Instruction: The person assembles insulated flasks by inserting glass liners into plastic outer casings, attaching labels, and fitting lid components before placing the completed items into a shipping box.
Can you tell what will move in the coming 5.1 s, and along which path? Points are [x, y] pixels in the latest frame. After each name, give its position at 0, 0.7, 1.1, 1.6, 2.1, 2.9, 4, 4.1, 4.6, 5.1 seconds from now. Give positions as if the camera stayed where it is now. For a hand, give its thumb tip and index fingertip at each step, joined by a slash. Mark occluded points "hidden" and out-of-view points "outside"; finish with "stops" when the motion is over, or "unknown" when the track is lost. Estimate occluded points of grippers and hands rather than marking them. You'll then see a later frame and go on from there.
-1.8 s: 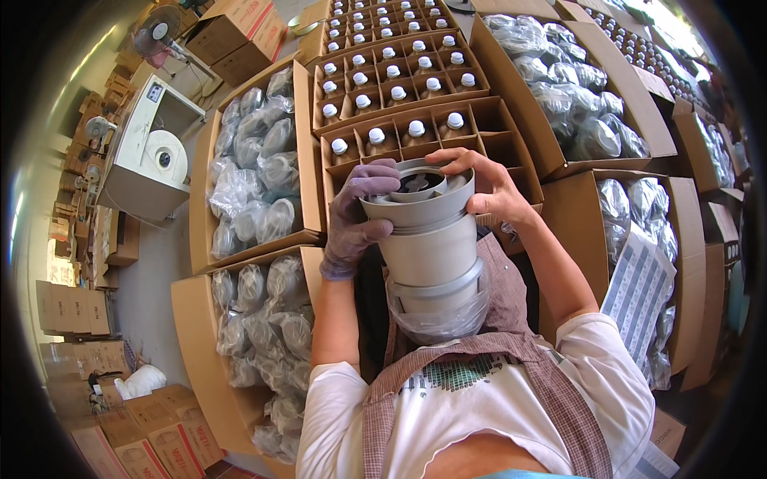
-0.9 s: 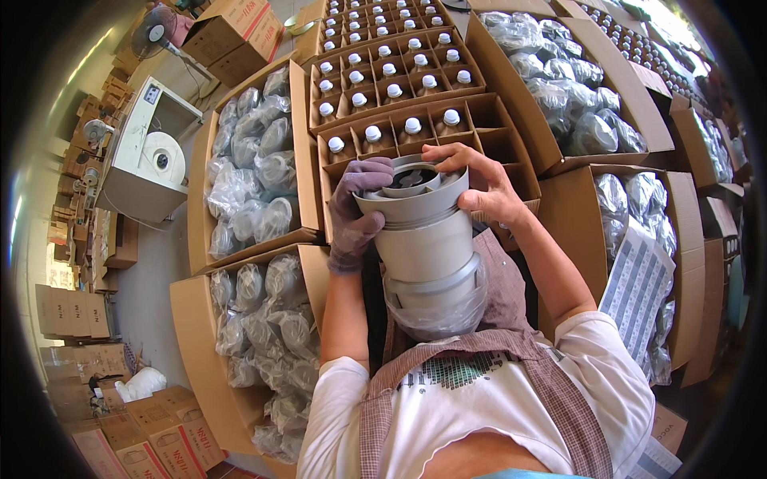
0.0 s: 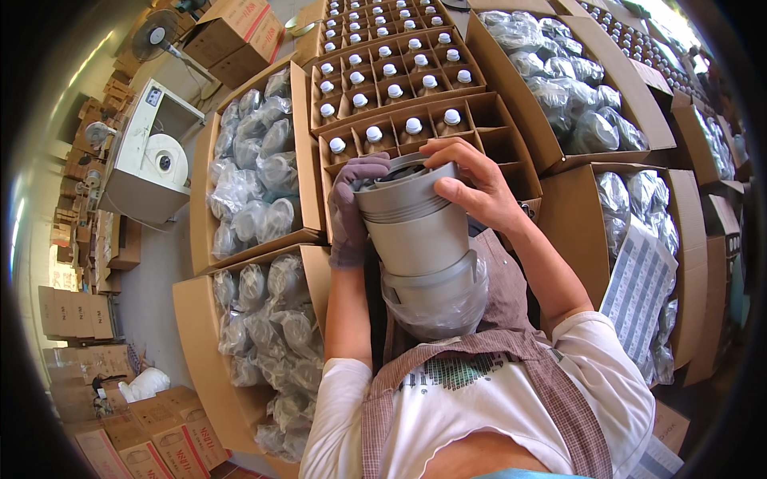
grey screw-on flask base: [405, 183] [407, 181] [411, 185] [404, 186] [432, 180] [430, 181] [419, 189] [401, 190] [410, 198] [401, 212]
left hand: [339, 185]/[383, 173] [330, 173]/[347, 150] [367, 188]/[386, 166] [338, 176]/[369, 167] [417, 192]/[416, 178] [414, 183]/[415, 173] [375, 203]/[397, 192] [336, 195]/[375, 191] [396, 194]/[405, 177] [410, 200]/[392, 197]
right hand: [434, 188]/[429, 164] [451, 154]/[430, 139] [438, 165]/[424, 160] [443, 149]/[423, 153] [443, 134]/[415, 158] [436, 143]/[412, 155] [446, 152]/[421, 165] [441, 169]/[428, 172] [446, 166]/[427, 170] [440, 170]/[423, 182]

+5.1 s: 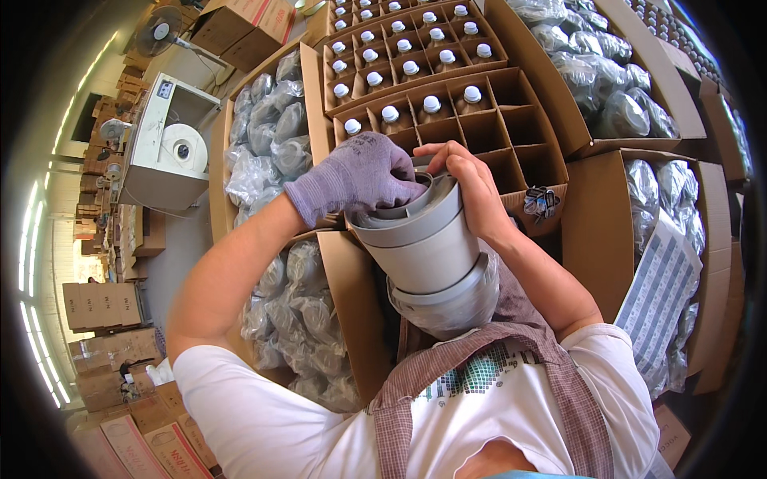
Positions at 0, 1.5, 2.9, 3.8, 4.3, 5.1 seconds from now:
grey screw-on flask base: [410, 207] [408, 188] [434, 213] [437, 208] [404, 209] [438, 180]
left hand: [419, 195]/[402, 189] [346, 167]/[366, 160] [408, 220]/[445, 206] [420, 215]/[440, 194] [346, 190]/[393, 184] [425, 189]/[427, 177]
right hand: [452, 163]/[434, 173] [444, 141]/[433, 143] [425, 182]/[425, 181] [414, 182]/[402, 174] [455, 199]/[444, 198] [441, 143]/[415, 156]

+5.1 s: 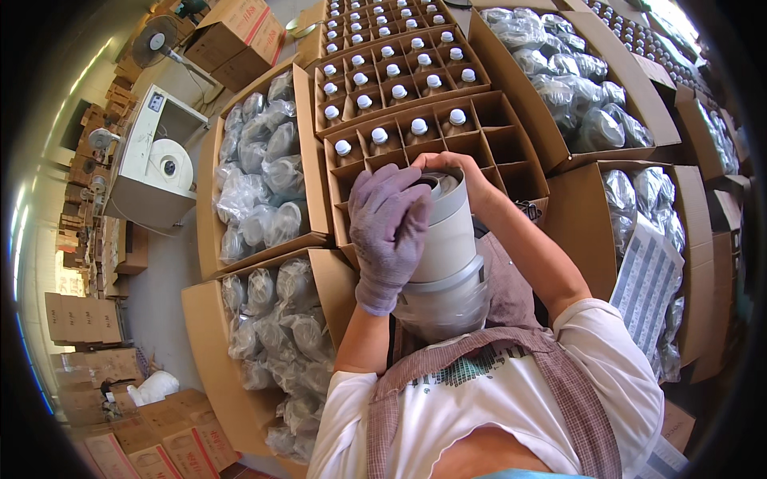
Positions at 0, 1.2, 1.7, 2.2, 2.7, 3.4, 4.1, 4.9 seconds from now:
grey flask in clear plastic bag: [439, 261] [445, 264] [444, 300] [454, 336] [502, 322] [520, 283] [331, 367] [274, 322]
grey screw-on flask base: [434, 192] [446, 199] [460, 243] [464, 295] [551, 304] hidden hidden hidden
left hand: [426, 197]/[425, 188] [378, 179]/[419, 170] [391, 222]/[420, 218] [402, 226]/[438, 235] [443, 287]/[447, 288] [461, 299]/[465, 277] [301, 409]/[293, 398] [304, 355]/[291, 351]
right hand: [434, 160]/[410, 171] [456, 191]/[447, 183] [481, 240]/[447, 243] [477, 298]/[449, 295] [550, 360]/[549, 309] [618, 226]/[615, 211] [480, 171]/[470, 183] [461, 251]/[463, 262]

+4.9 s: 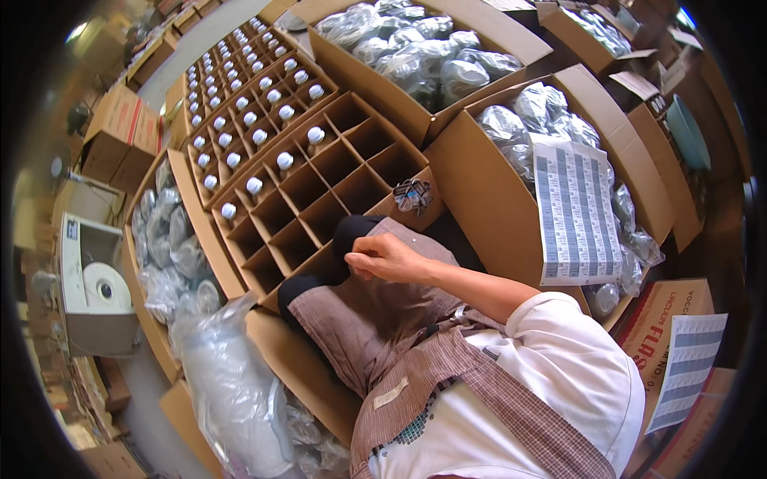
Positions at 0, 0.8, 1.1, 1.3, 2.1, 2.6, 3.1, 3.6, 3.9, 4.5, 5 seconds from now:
grey flask in clear plastic bag: [234, 395] [389, 54] [408, 41] [411, 43] [439, 27] [434, 40] [440, 65] [431, 83] stops
mint green flask casing in clear plastic bag: hidden [467, 77] [467, 77] [467, 77] [467, 77] [467, 77] [467, 77] [467, 77] [467, 77] [469, 100] [480, 110]
left hand: [273, 415]/[262, 416] [413, 53]/[403, 44] [447, 56]/[442, 48] [452, 54]/[449, 49] [508, 41]/[505, 35] [427, 57]/[403, 35] [455, 99]/[455, 70] [440, 116]/[441, 90] [441, 123]/[438, 96] [447, 117]/[439, 92] [451, 113]/[441, 91]
right hand: [348, 259]/[359, 268] [425, 68]/[428, 58] [437, 81]/[437, 92] [441, 77]/[438, 84] [456, 62]/[454, 51] [419, 90]/[417, 89] [430, 96]/[425, 94] [425, 109]/[421, 108] [440, 92]/[438, 88] [461, 93]/[463, 92] [472, 105]/[477, 102]

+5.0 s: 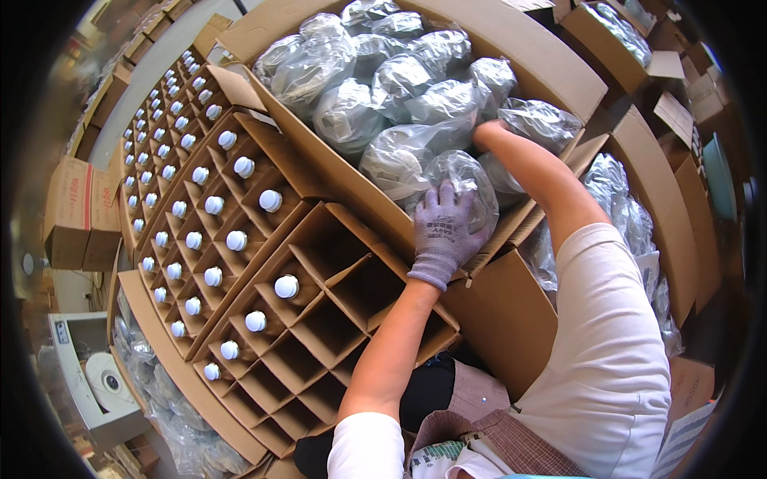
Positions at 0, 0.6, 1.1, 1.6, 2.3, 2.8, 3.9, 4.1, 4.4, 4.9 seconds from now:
grey flask in clear plastic bag: [459, 192] [450, 198] [458, 213] [466, 230] stops
mint green flask casing in clear plastic bag: [503, 171] [556, 161] [514, 344] outside outside outside outside outside outside outside
small round sticker: hidden hidden hidden hidden hidden outside hidden hidden hidden [439, 363]
left hand: [483, 228]/[469, 189] [480, 222]/[461, 179] [355, 464]/[320, 448] outside/[273, 476] outside outside/[284, 478] outside outside outside outside
right hand: [486, 153]/[491, 146] [554, 100]/[562, 105] [642, 261]/[623, 222] [420, 465]/[397, 458] outside/[419, 470] outside outside outside outside [439, 359]/[444, 351]

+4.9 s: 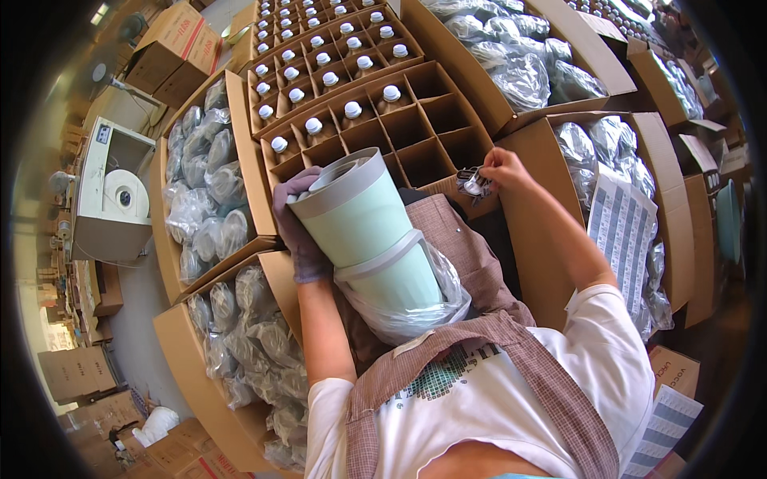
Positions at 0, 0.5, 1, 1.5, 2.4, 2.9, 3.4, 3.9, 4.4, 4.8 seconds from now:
mint green flask casing in clear plastic bag: [374, 245] [365, 248] [370, 267] [354, 254] [364, 215] [354, 247] [347, 293] [366, 279] [364, 277] [362, 271]
grey screw-on flask base: [336, 181] [327, 198] [324, 210] [296, 202] [345, 107] [431, 118] [433, 124] stops
left hand: [301, 189]/[314, 188] [297, 197]/[311, 192] [271, 213]/[303, 193] [247, 185]/[281, 159] [268, 143]/[260, 121] [261, 261]/[297, 265] [228, 237]/[264, 230] [251, 249]/[297, 261] [258, 247]/[303, 259] [260, 236]/[305, 251]
right hand: [479, 171]/[485, 167] [467, 171]/[477, 162] [343, 225]/[326, 174] [325, 214]/[313, 181] [387, 66]/[366, 74] [402, 141]/[405, 122] [389, 258]/[387, 258] [379, 235]/[379, 206] [377, 225]/[373, 202] [399, 214]/[376, 212]

